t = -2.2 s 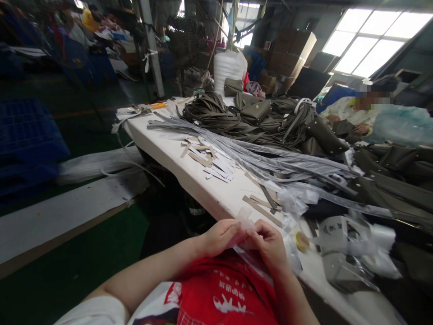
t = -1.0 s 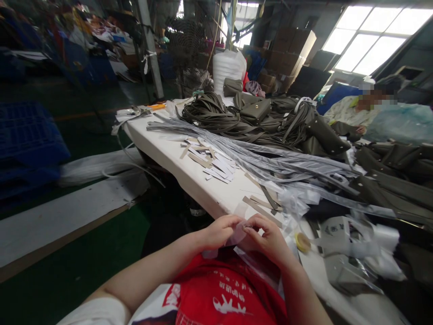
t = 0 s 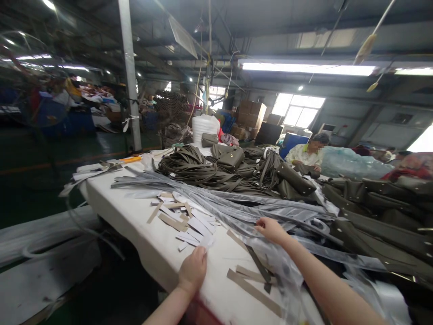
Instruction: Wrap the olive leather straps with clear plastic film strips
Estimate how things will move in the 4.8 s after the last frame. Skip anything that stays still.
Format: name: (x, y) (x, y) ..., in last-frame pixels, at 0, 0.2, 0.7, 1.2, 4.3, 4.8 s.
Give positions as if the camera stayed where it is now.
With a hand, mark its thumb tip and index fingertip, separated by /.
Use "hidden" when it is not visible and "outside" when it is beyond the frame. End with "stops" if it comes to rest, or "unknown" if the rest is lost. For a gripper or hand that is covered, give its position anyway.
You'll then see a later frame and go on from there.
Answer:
clear plastic film sleeve: (206, 246) (205, 244) (206, 247) (206, 245) hidden (150, 310)
pair of olive leather straps: hidden hidden (228, 190) (232, 195) (177, 319) (210, 263)
left hand: (202, 252)/(205, 256) (201, 256)/(204, 258) (198, 264)/(202, 257) (200, 259)/(204, 257) unknown
right hand: (256, 227)/(257, 227) (254, 204)/(254, 203) (229, 188)/(228, 188) (232, 198)/(234, 195) outside outside

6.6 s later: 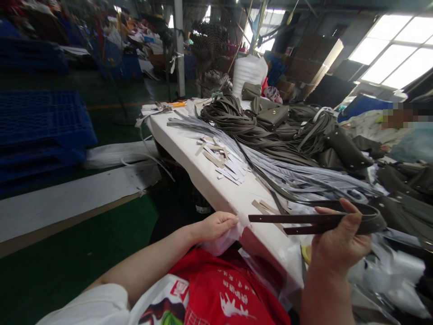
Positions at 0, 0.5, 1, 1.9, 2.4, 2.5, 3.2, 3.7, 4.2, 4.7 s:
clear plastic film sleeve: (222, 241) (228, 244) (222, 251) (214, 264) (222, 239) (229, 229) (215, 229) (211, 237) (218, 232) (216, 235)
pair of olive leather straps: (318, 204) (319, 208) (295, 206) (288, 221) (281, 200) (271, 200) (268, 202) (273, 203) (275, 208) (284, 212)
left hand: (240, 220)/(241, 237) (246, 231)/(247, 244) (252, 224)/(248, 239) (225, 275)/(217, 278) (251, 210)/(250, 217) (252, 203)/(251, 210) (234, 198)/(237, 210) (233, 199)/(237, 214) (232, 198)/(234, 209) (242, 206)/(242, 219)
right hand: (358, 215)/(343, 201) (346, 206)/(330, 196) (289, 202)/(278, 197) (274, 230)/(267, 226) (263, 205)/(254, 200) (249, 210)/(242, 206) (245, 213)/(240, 215) (245, 211)/(241, 208) (243, 216)/(241, 223) (253, 214)/(251, 211)

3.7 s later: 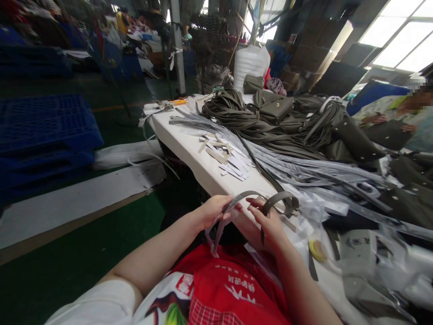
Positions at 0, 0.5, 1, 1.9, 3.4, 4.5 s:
clear plastic film sleeve: (216, 233) (223, 228) (222, 230) (218, 227) (225, 233) (232, 242)
pair of olive leather straps: (279, 198) (281, 203) (289, 207) (292, 214) (296, 233) (290, 211)
left hand: (237, 194)/(241, 209) (236, 194)/(239, 204) (247, 202)/(247, 214) (241, 198)/(242, 209) (247, 210)/(246, 223) (253, 217)/(250, 233)
right hand: (250, 206)/(246, 203) (247, 212)/(246, 218) (258, 209)/(256, 206) (351, 220)/(305, 217) (258, 230)/(254, 245) (255, 218)/(253, 219)

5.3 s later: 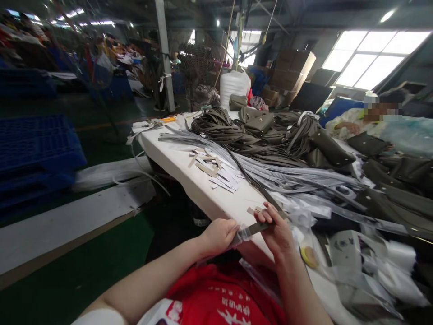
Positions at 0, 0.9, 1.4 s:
clear plastic film sleeve: (237, 238) (243, 232) (235, 248)
pair of olive leather straps: (271, 212) (262, 214) (295, 204)
left hand: (240, 227)/(235, 240) (244, 222)/(241, 233) (237, 230)/(232, 241)
right hand: (269, 206)/(265, 205) (251, 216)/(240, 212) (303, 208)/(294, 204)

